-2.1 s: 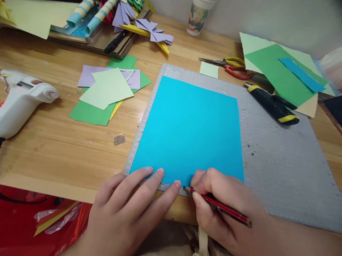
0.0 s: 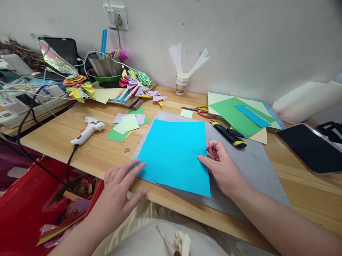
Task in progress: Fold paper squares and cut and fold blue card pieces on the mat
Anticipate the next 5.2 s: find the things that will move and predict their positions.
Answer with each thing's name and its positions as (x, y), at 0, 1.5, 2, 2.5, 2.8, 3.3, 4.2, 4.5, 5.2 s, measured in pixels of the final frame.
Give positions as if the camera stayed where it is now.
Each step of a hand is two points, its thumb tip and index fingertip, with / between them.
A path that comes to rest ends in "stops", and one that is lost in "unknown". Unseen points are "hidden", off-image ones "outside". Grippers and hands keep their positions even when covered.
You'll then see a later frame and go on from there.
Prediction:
large blue paper sheet: (175, 154) (263, 137) (178, 164) (173, 151) (173, 144) (164, 144) (162, 146) stops
red and black pencil: (214, 153) (295, 173) (208, 190) (245, 167) (212, 135) (210, 133) (208, 131) stops
left hand: (142, 187)/(147, 165) (176, 172)/(182, 160) (156, 185)/(169, 178) (154, 163)/(152, 164) (161, 141)/(160, 130) (199, 165)/(209, 159) (195, 165)/(210, 161) (194, 165)/(210, 161) (193, 168)/(209, 161)
right hand: (198, 154)/(208, 151) (252, 156)/(255, 140) (216, 195)/(194, 182) (220, 159)/(228, 161) (202, 138)/(207, 134) (201, 137)/(204, 133) (201, 135)/(201, 132) stops

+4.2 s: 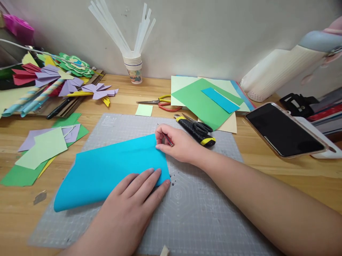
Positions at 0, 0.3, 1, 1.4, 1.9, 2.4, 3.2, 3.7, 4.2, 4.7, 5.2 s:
red and black pencil: (167, 139) (166, 139) (165, 139) (173, 128) (167, 135) (167, 135) (167, 135) (172, 147) (172, 146) (172, 146) (177, 143)
right hand: (159, 146)/(158, 142) (159, 146)/(159, 142) (157, 146)/(157, 142) (161, 132)/(165, 131) (165, 137)/(162, 139) (164, 138)/(164, 138) (165, 139)/(165, 138) (171, 147)/(170, 149) (170, 147)/(172, 148) (170, 147)/(172, 148) (173, 144)/(172, 142)

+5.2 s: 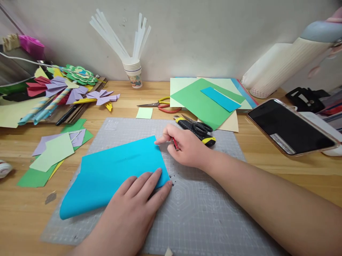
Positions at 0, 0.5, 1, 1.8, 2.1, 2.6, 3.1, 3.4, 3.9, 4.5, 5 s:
large blue paper sheet: (114, 172) (114, 172) (114, 173) (109, 174) (111, 175) (122, 176) (121, 178) (122, 174) stops
red and black pencil: (175, 144) (174, 150) (175, 148) (173, 157) stops
left hand: (151, 200)/(172, 185) (153, 200)/(172, 184) (158, 190)/(167, 173) (161, 207)/(167, 191) (135, 217)/(146, 210) (79, 245)/(100, 229) (67, 232)/(76, 217) (134, 227)/(140, 202) (168, 215)/(170, 187) (153, 203)/(168, 192) (141, 213)/(158, 196)
right hand: (171, 145)/(169, 143) (173, 150)/(172, 151) (172, 149)/(173, 151) (167, 156)/(167, 160) (167, 157)/(165, 161) (168, 157)/(165, 162) (170, 158)/(170, 163) (168, 156)/(171, 161) (168, 155)/(172, 157) stops

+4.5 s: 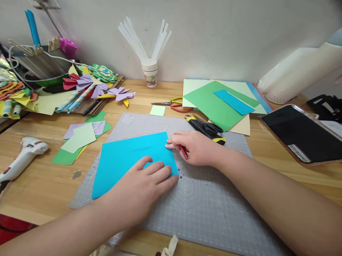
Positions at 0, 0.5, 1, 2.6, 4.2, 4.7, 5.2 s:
large blue paper sheet: (135, 161) (135, 161) (136, 161) (138, 163) (135, 159) (135, 158) (142, 161)
red and black pencil: (184, 151) (184, 151) (184, 152) hidden hidden hidden (238, 163)
left hand: (162, 189)/(176, 181) (151, 196)/(167, 184) (125, 203)/(142, 190) (99, 205)/(110, 191) (150, 191)/(168, 181) (156, 192)/(179, 178) (140, 161)/(137, 150)

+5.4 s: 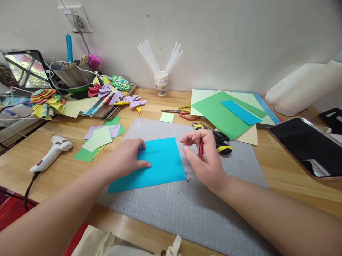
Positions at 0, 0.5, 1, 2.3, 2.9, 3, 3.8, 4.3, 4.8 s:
large blue paper sheet: (151, 164) (145, 141) (144, 162) (174, 163) (173, 159) stops
red and black pencil: (201, 147) (192, 170) (181, 198) (227, 181) (221, 171) (230, 171) (186, 211) (203, 212) (232, 205)
left hand: (150, 162)/(144, 151) (124, 139)/(133, 133) (131, 162)/(135, 156) (143, 174)/(135, 184) (166, 190)/(174, 179) (166, 190)/(173, 178) (166, 190)/(172, 178) (166, 190)/(172, 177) (171, 194)/(177, 181)
right hand: (186, 148)/(192, 143) (203, 126)/(206, 128) (167, 216)/(156, 177) (206, 176)/(208, 174) (207, 168)/(215, 147) (211, 170)/(223, 147) (180, 213)/(176, 203) (198, 206)/(192, 194) (216, 194)/(216, 199)

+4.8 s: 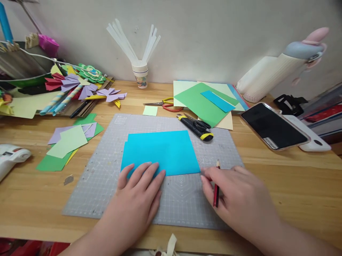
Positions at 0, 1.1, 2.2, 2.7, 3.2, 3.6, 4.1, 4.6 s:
large blue paper sheet: (160, 152) (159, 156) (161, 155) (168, 190) (150, 218) (151, 180) (161, 177) (162, 177)
red and black pencil: (216, 186) (205, 195) (216, 162) (228, 155) hidden hidden hidden (191, 138)
left hand: (161, 189)/(166, 175) (127, 206)/(129, 184) (141, 161)/(139, 143) (112, 189)/(132, 191) (86, 192)/(110, 201) (88, 160)/(104, 172) (140, 151)/(145, 141) (142, 148)/(148, 133)
right hand: (202, 180)/(203, 184) (194, 188)/(187, 177) (201, 159)/(200, 158) (210, 150)/(207, 144) unknown

